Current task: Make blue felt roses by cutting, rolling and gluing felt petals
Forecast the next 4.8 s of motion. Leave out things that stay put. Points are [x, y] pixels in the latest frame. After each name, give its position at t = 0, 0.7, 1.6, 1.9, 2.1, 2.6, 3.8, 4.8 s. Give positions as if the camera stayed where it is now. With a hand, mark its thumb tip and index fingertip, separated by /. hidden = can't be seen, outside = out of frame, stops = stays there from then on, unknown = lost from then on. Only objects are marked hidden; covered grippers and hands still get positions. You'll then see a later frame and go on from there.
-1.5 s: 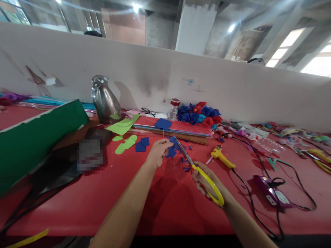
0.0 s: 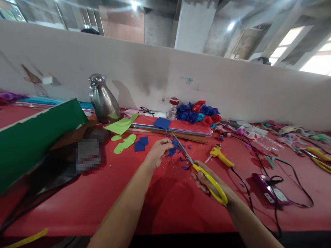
yellow and red handled scissors: [199, 171] [201, 171] [199, 171] [199, 172] [199, 172] [199, 171] [203, 172] [192, 159]
right hand: [197, 172]/[190, 166] [194, 169]/[191, 167] [196, 171]/[191, 167] [195, 174]/[191, 167] [195, 173]/[190, 168] [191, 173]/[191, 167] [195, 173]/[194, 169] [181, 146]/[180, 148]

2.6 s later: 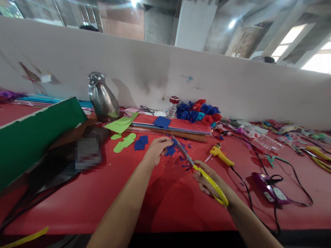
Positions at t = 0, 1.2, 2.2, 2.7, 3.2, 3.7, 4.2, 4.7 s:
yellow and red handled scissors: [199, 170] [203, 171] [192, 158] stops
yellow hot glue gun: [219, 154] [219, 154] [219, 154] [219, 154] [216, 150] [239, 146] [199, 151] [185, 162]
thin wooden stick: [164, 134] [164, 133] [167, 139] [166, 138] [166, 137] [166, 138] [163, 144] [156, 151]
small blue felt petal: [173, 143] [174, 144] [178, 146] [178, 149] [173, 145] [172, 146] [168, 155] [161, 164]
left hand: [175, 143]/[171, 145] [174, 144]/[171, 145] [180, 145]/[175, 147] [183, 151]/[180, 149] [178, 144]/[173, 144] [178, 145]/[173, 146] [172, 152]/[168, 152] [163, 162]/[161, 162]
right hand: [191, 172]/[191, 166] [195, 172]/[194, 168] [181, 145]/[180, 147] [179, 152]/[177, 152] [222, 158]/[222, 152] [229, 143]/[227, 145] [202, 157]/[200, 170] [185, 170]/[183, 173]

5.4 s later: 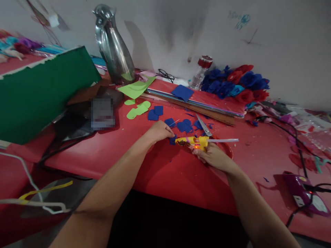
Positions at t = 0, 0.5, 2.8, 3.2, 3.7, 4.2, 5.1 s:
yellow hot glue gun: [195, 142] [193, 141] [246, 140] [249, 144] stops
thin wooden stick: [173, 124] [172, 123] [170, 118] [190, 118] [192, 121] [194, 116] [202, 122]
small blue felt petal: [173, 140] [172, 140] [175, 133] [189, 133] [194, 134] [209, 121] [207, 122]
left hand: [174, 137]/[174, 137] [172, 137]/[173, 136] [174, 130]/[175, 130] [190, 132]/[191, 132] [192, 134]/[193, 135] [196, 121]/[195, 116] [202, 127]/[201, 125]
right hand: [191, 149]/[190, 150] [190, 149]/[188, 151] [242, 142]/[245, 141] [203, 130]/[198, 129] [195, 135]/[191, 136] [214, 120]/[210, 122] [211, 121]/[209, 122]

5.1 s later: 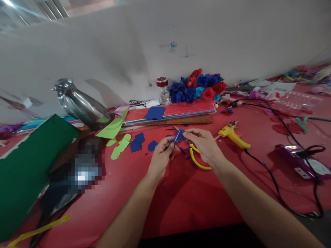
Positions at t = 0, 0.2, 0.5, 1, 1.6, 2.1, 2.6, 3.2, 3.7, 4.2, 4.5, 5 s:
small blue felt petal: [179, 136] [179, 136] [180, 137] [181, 140] [179, 143] stops
left hand: [177, 142]/[177, 140] [176, 142]/[176, 141] [177, 143]/[177, 142] [178, 145]/[180, 144] [178, 145]/[177, 148] stops
right hand: [182, 134]/[182, 135] [182, 135]/[182, 135] [181, 136]/[180, 136] [182, 136]/[181, 137] [180, 139]/[180, 139] [179, 141]/[179, 140] [181, 142]/[180, 141] [182, 143]/[179, 142] stops

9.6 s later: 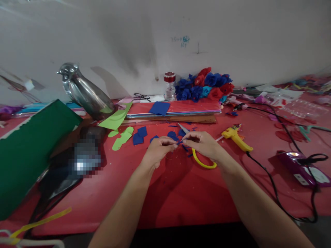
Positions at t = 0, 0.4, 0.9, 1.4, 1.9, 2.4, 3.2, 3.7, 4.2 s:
thin wooden stick: [179, 143] [179, 142] [180, 140] [181, 139] [178, 138] [176, 137] [159, 127] [154, 126] [156, 126]
small blue felt petal: [180, 143] [180, 142] [181, 140] [182, 137] [178, 137] [177, 137] [158, 124] [153, 124] [156, 123]
left hand: [178, 147]/[178, 146] [178, 146]/[176, 145] [179, 145]/[179, 147] [180, 144]/[179, 142] [180, 141]/[178, 139] [179, 140]/[178, 138] [164, 132]/[161, 131] [157, 129]/[155, 132] [160, 130]/[156, 133]
right hand: [183, 142]/[182, 144] [184, 142]/[182, 143] [185, 138]/[183, 139] [186, 137]/[183, 134] [180, 139]/[178, 138] [178, 139]/[178, 138] [197, 124]/[197, 126] [193, 137]/[190, 137] [195, 138]/[197, 138]

